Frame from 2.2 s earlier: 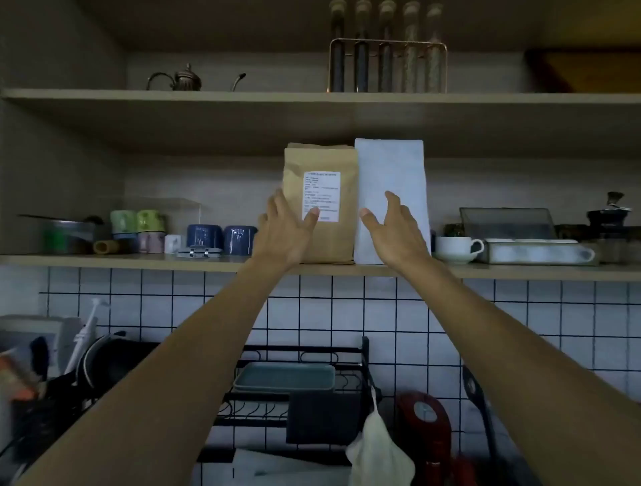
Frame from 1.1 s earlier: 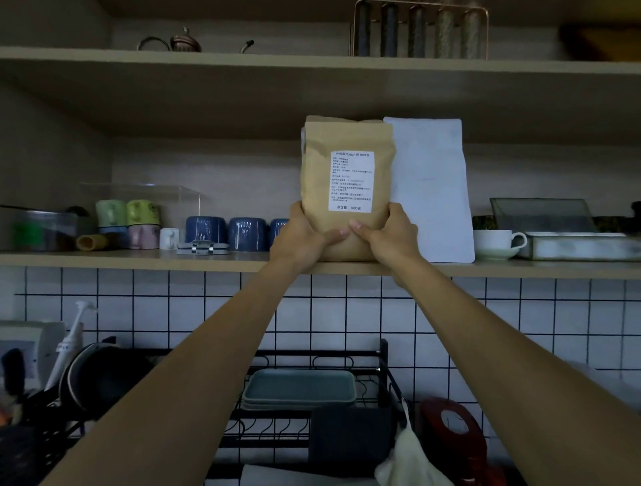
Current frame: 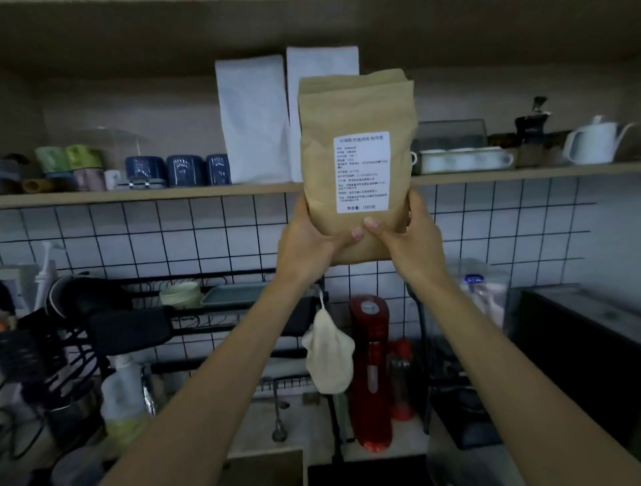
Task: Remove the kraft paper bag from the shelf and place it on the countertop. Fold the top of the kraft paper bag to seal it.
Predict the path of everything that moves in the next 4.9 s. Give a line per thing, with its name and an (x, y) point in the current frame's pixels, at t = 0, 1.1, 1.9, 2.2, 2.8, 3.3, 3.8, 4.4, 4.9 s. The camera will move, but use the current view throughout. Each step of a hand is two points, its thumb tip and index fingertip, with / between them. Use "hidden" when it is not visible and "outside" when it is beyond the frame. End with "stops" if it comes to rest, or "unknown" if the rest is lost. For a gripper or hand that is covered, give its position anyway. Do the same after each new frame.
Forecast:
kraft paper bag with white label: (358, 166) (386, 444) outside outside outside outside stops
left hand: (367, 231)/(326, 197) outside/(356, 461) outside outside outside/(362, 452) (357, 483)/(364, 474) (353, 485)/outside (366, 485)/(374, 479) (353, 483)/(358, 485)
right hand: (365, 217)/(391, 182) outside/(421, 476) outside outside outside/(403, 461) outside/(405, 482) outside/(402, 484) (396, 485)/(391, 484) (408, 484)/(403, 485)

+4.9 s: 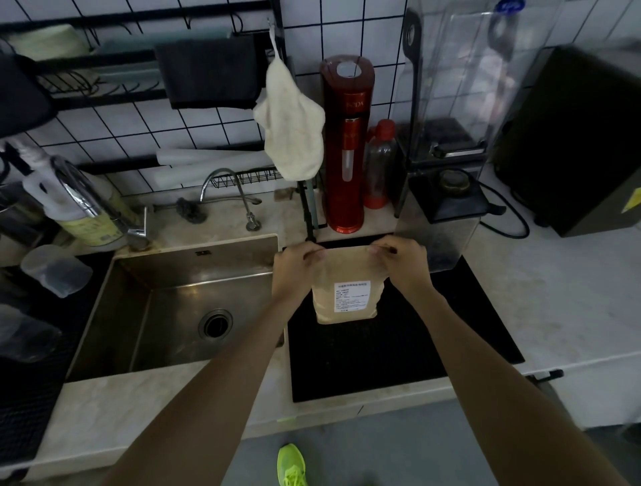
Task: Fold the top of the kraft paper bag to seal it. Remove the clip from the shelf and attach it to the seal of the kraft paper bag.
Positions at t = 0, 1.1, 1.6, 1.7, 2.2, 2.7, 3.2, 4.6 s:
left hand: (320, 252)/(325, 253) (230, 54)/(185, 20) outside outside outside outside outside outside
right hand: (374, 249)/(369, 250) (276, 57)/(296, 11) outside outside outside outside outside outside

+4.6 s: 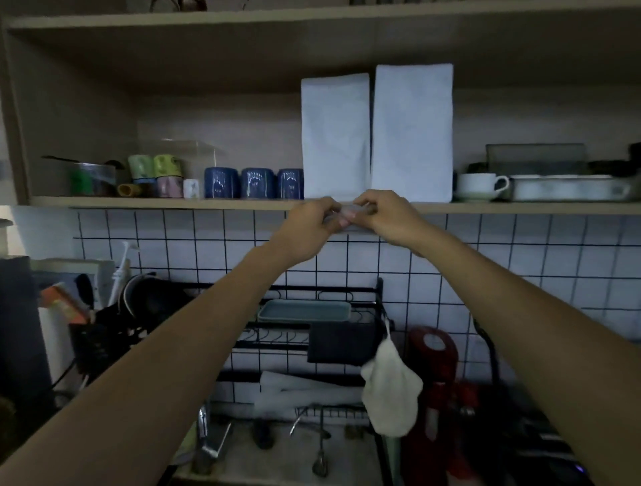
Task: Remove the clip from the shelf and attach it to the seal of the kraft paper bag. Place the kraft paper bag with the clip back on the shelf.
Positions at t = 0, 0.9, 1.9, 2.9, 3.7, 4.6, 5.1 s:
gray bag clip: (351, 212) (447, 427) outside outside outside outside outside
left hand: (346, 218)/(340, 215) (432, 461)/(403, 409) outside outside outside outside outside
right hand: (344, 211)/(349, 213) (449, 427)/(447, 416) outside outside outside outside outside

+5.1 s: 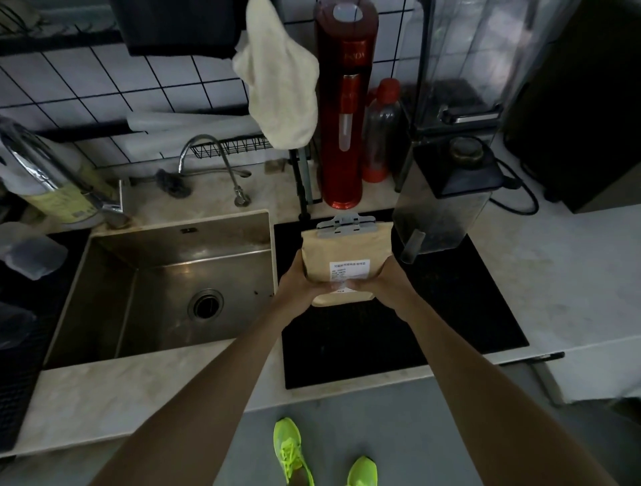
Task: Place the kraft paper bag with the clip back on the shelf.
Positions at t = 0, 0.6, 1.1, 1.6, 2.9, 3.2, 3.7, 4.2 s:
kraft paper bag with white label: (347, 263) (338, 207) outside hidden hidden hidden hidden hidden
gray bag clip: (346, 224) (337, 138) outside hidden hidden hidden hidden hidden
left hand: (345, 288)/(318, 247) (327, 229)/(313, 197) outside unknown
right hand: (346, 288)/(366, 248) (336, 227)/(359, 188) outside unknown

